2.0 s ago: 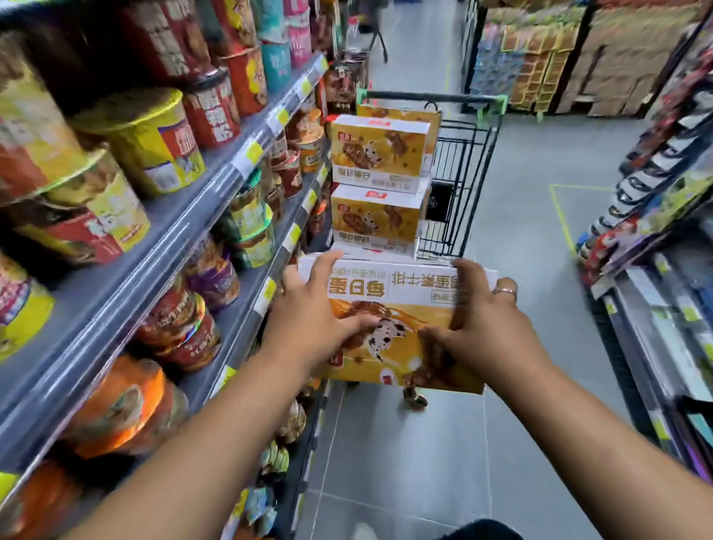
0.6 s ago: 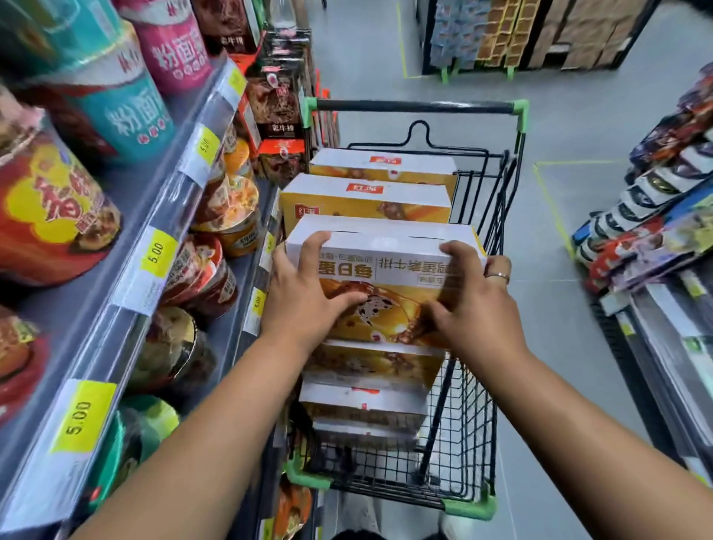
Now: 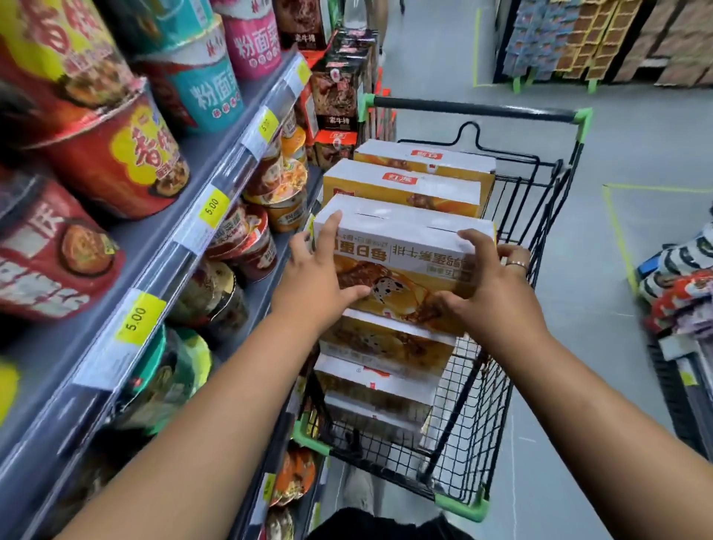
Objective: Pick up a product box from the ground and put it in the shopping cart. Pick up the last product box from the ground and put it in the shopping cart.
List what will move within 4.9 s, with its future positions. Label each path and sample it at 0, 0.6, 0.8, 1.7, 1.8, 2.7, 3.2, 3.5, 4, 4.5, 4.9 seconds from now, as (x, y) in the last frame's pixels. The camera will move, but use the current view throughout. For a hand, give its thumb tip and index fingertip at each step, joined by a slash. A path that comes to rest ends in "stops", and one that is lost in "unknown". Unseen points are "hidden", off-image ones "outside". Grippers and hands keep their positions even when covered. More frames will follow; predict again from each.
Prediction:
yellow and white snack box: (399, 269) (385, 256) stops
left hand: (368, 285)/(337, 211) (287, 502)/(172, 445) outside unknown
right hand: (442, 293)/(463, 231) (361, 463)/(346, 364) outside unknown

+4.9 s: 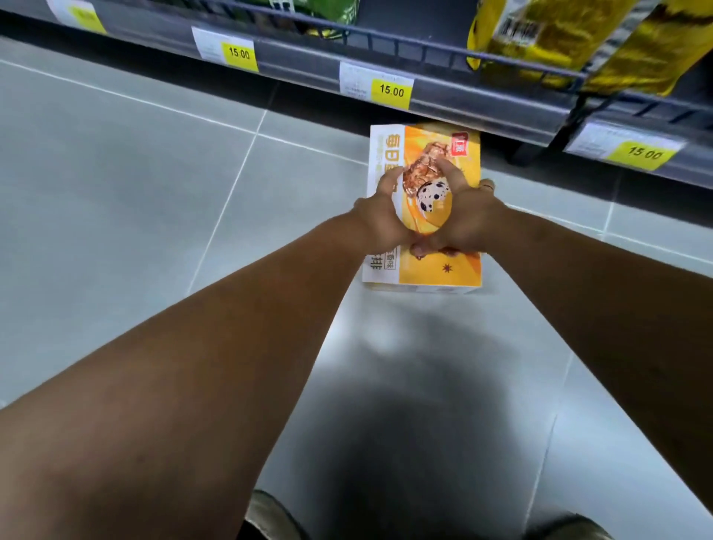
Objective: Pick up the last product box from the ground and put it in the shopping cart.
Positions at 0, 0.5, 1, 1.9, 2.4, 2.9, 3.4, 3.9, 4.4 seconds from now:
yellow and white snack box: (424, 207) (367, 227) hidden hidden hidden hidden hidden hidden hidden
left hand: (424, 244)/(394, 170) (359, 340)/(280, 144) unknown
right hand: (416, 257)/(441, 156) (327, 427)/(435, 77) unknown

